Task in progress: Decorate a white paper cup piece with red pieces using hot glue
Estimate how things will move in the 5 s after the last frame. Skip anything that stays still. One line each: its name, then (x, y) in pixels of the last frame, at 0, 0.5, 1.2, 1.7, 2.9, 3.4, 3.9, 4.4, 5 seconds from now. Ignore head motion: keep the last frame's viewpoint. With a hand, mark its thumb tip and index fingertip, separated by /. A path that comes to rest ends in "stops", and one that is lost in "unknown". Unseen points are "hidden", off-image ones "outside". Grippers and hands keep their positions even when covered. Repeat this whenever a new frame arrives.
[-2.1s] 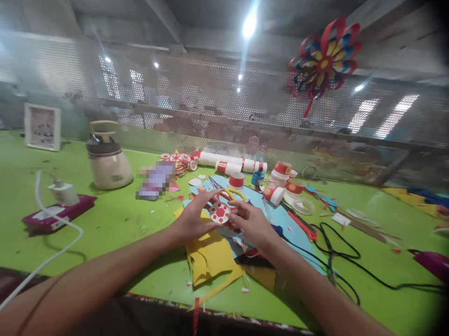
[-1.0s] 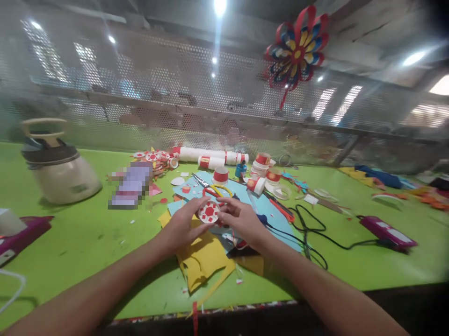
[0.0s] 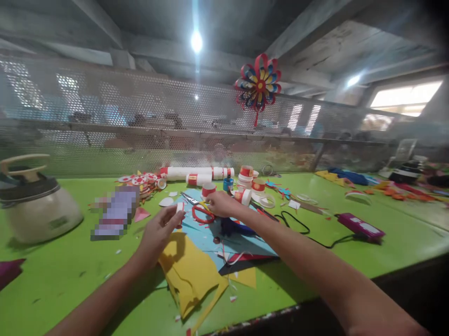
white paper cup piece with red decorations: (181, 216) (170, 206) (184, 212) (187, 202) (187, 212) (178, 203) (181, 204) (185, 209) (186, 210)
scissors with red and yellow handles: (199, 207) (196, 201) (242, 195) (243, 205) (241, 221) (238, 227) (233, 237) (238, 233) (236, 236)
right hand: (205, 207)/(205, 202) (194, 203)/(196, 200) (240, 200)/(234, 195) (234, 208)/(241, 212) (228, 219)/(226, 225) (235, 242)/(229, 227) (232, 247)/(223, 233) (234, 239)/(227, 230) (229, 245)/(221, 233)

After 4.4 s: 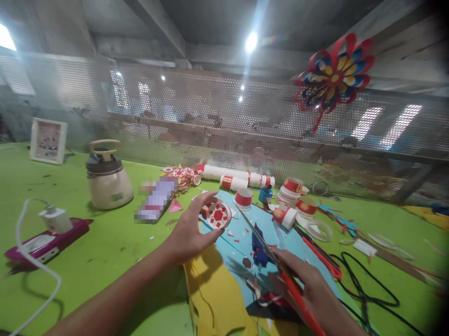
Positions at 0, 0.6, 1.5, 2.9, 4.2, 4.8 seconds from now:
scissors with red and yellow handles: (278, 265) (274, 268) (278, 269) (281, 276) stops
left hand: (220, 229)/(218, 194) (224, 230)/(222, 204) (223, 230)/(222, 196) (224, 238)/(229, 207) (227, 237)/(228, 209) (227, 234)/(224, 205)
right hand: (273, 273)/(263, 255) (265, 280)/(255, 257) (276, 286)/(258, 264) (279, 291)/(259, 266) (276, 288)/(258, 263) (281, 293)/(269, 265)

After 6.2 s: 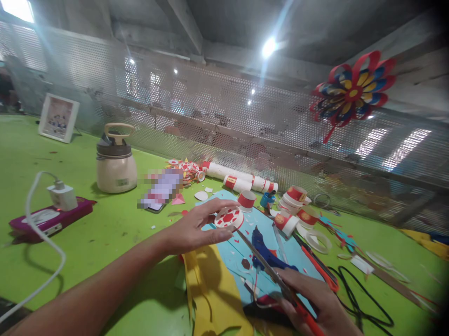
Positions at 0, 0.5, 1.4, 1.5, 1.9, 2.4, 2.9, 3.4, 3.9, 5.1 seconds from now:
left hand: (233, 237)/(241, 208) (234, 238)/(237, 207) (229, 247)/(239, 208) (229, 248)/(239, 209) (231, 243)/(238, 209) (233, 241)/(239, 212) (232, 239)/(239, 216) (231, 240)/(237, 212) (230, 237)/(234, 213) (229, 233)/(236, 211)

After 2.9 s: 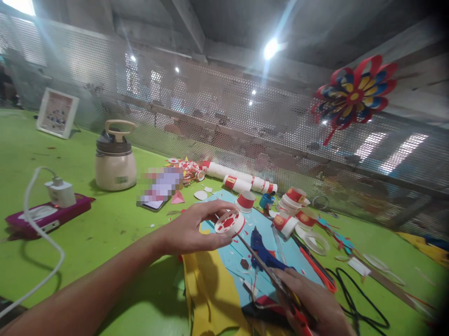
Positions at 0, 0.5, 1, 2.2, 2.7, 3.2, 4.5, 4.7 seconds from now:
white paper cup piece with red decorations: (229, 224) (229, 223) (226, 221) (226, 220) (223, 220) (225, 214) stops
left hand: (233, 239)/(240, 216) (231, 240)/(238, 212) (230, 237)/(235, 214) (230, 234)/(236, 211) (230, 235)/(232, 215) (230, 228)/(234, 203) stops
right hand: (283, 312)/(274, 277) (280, 299)/(265, 275) (283, 297)/(270, 270) (277, 300)/(263, 268) (279, 297)/(265, 268) (279, 291)/(262, 266) (285, 300)/(273, 272) (283, 298)/(267, 273)

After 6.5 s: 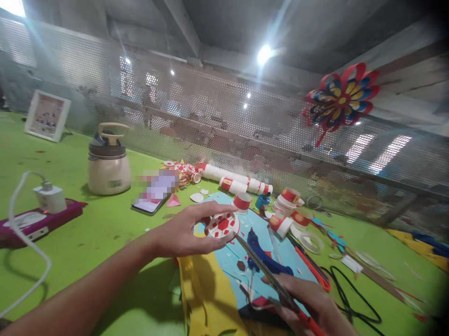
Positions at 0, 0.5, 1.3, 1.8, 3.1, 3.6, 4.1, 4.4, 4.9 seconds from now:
left hand: (225, 242)/(237, 212) (226, 246)/(236, 214) (226, 248)/(237, 217) (226, 248)/(238, 216) (223, 257)/(242, 217) (226, 254)/(240, 216) stops
right hand: (280, 309)/(265, 287) (276, 307)/(261, 290) (278, 313)/(266, 289) (279, 316)/(268, 289) (273, 310)/(263, 305) (278, 306)/(260, 295) (271, 308)/(259, 289) (270, 307)/(261, 290) (277, 315)/(265, 297)

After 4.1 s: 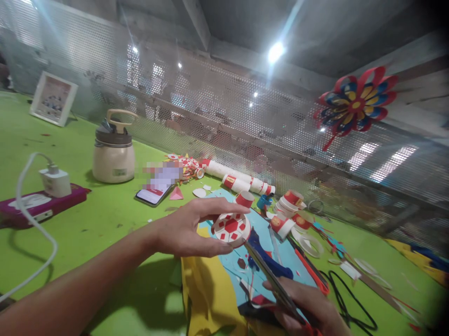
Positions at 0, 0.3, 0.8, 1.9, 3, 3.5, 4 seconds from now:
scissors with red and yellow handles: (283, 294) (282, 294) (283, 294) (283, 293) (276, 283) stops
left hand: (233, 247)/(248, 214) (233, 248)/(247, 214) (233, 248)/(246, 214) (229, 250)/(244, 215) (238, 239)/(248, 203) stops
right hand: (272, 307)/(261, 287) (270, 306)/(262, 289) (278, 314)/(266, 295) (280, 309)/(269, 296) (273, 295)/(261, 266) (278, 295)/(267, 269) (277, 296)/(268, 265)

